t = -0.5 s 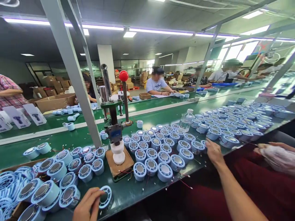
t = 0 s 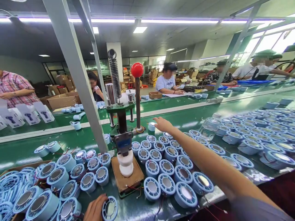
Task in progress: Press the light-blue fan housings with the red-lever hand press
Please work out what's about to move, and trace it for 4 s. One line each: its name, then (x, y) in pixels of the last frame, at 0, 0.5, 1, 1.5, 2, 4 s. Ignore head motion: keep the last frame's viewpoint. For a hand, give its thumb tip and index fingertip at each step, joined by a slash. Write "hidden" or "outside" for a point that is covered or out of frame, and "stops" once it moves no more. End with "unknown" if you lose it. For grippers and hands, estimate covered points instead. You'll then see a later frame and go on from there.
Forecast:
light-blue fan housing: (152, 126) (155, 126) (124, 220) (116, 214) (113, 214) (124, 173)
light-blue grille ring: (107, 215) (107, 209) (103, 213) (113, 212) (112, 210) (123, 169)
right hand: (155, 124)/(155, 120) (155, 129)/(153, 123) outside (118, 220)/(115, 192) (116, 219)/(111, 198) (134, 115)/(143, 92)

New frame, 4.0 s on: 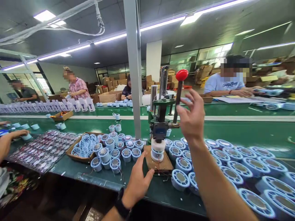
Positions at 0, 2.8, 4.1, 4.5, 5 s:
light-blue fan housing: hidden (185, 128) (156, 199) (164, 187) (164, 188)
light-blue grille ring: hidden (142, 178) (129, 192) (140, 185) (141, 185)
left hand: (149, 171)/(145, 153) (141, 185)/(141, 175) (132, 195)/(125, 179) (142, 195)/(140, 178) (140, 194)/(141, 184)
right hand: (176, 109)/(187, 92) (177, 125)/(183, 126) (159, 208)/(148, 188) (164, 197)/(157, 193) (161, 193)/(158, 183)

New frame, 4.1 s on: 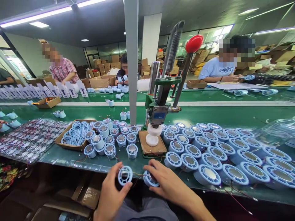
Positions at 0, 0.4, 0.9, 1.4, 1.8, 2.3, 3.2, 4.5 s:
red-knobbed press lever: (194, 44) (194, 44) (194, 44) hidden hidden hidden hidden (192, 33)
light-blue fan housing: (151, 178) (158, 168) (159, 169) (147, 167) (143, 167) (143, 166) (142, 166) (153, 135)
light-blue grille ring: (125, 176) (135, 167) (136, 167) (135, 166) (143, 164) (143, 163) (142, 163) (153, 133)
left hand: (127, 178)/(121, 164) (137, 175)/(135, 161) (135, 175)/(136, 166) (136, 172)/(133, 157) (141, 171)/(139, 149) (141, 171)/(138, 149) (141, 172)/(138, 151) (156, 137)/(152, 129)
right hand: (153, 186)/(143, 170) (158, 176)/(151, 173) (155, 173)/(153, 165) (147, 174)/(145, 159) (145, 174)/(146, 156) (145, 173)/(149, 151) (146, 172)/(148, 153) (187, 28)/(174, 42)

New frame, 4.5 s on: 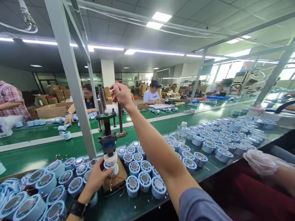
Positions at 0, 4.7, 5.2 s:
red-knobbed press lever: (117, 88) (120, 93) (120, 93)
light-blue fan housing: hidden (141, 142) outside
left hand: (113, 167)/(110, 158) outside outside
right hand: (114, 85)/(109, 90) (139, 148)/(139, 140) outside/(81, 215)

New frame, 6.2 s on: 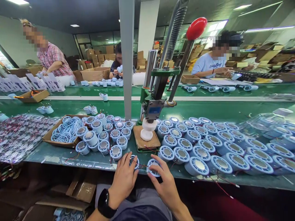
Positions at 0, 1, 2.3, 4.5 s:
light-blue fan housing: (153, 168) (151, 164) (141, 163) (148, 133)
light-blue grille ring: (134, 162) (137, 165) (140, 160) (148, 130)
left hand: (133, 168)/(137, 156) (139, 169)/(137, 152) (142, 166)/(142, 152) (125, 163)/(126, 149)
right hand: (150, 171)/(149, 170) (151, 169)/(152, 160) (146, 166)/(146, 148) (189, 57)/(190, 38)

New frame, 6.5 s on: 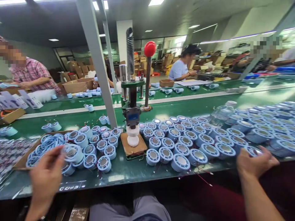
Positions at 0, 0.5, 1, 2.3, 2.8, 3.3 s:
light-blue fan housing: (104, 164) (104, 164) (104, 164) (133, 167) (132, 170) (127, 171)
light-blue fan housing: (253, 153) (247, 155) hidden hidden hidden hidden
light-blue grille ring: (253, 150) (247, 153) hidden hidden hidden hidden
light-blue grille ring: (70, 152) (127, 170) (128, 178) (116, 171) (120, 169) (126, 168)
left hand: (65, 150)/(63, 147) (122, 169)/(125, 161) (129, 184)/(127, 172) (117, 177)/(116, 163) (121, 174)/(118, 160) (125, 177)/(125, 157)
right hand: (237, 147)/(260, 148) (227, 141)/(257, 149) unknown

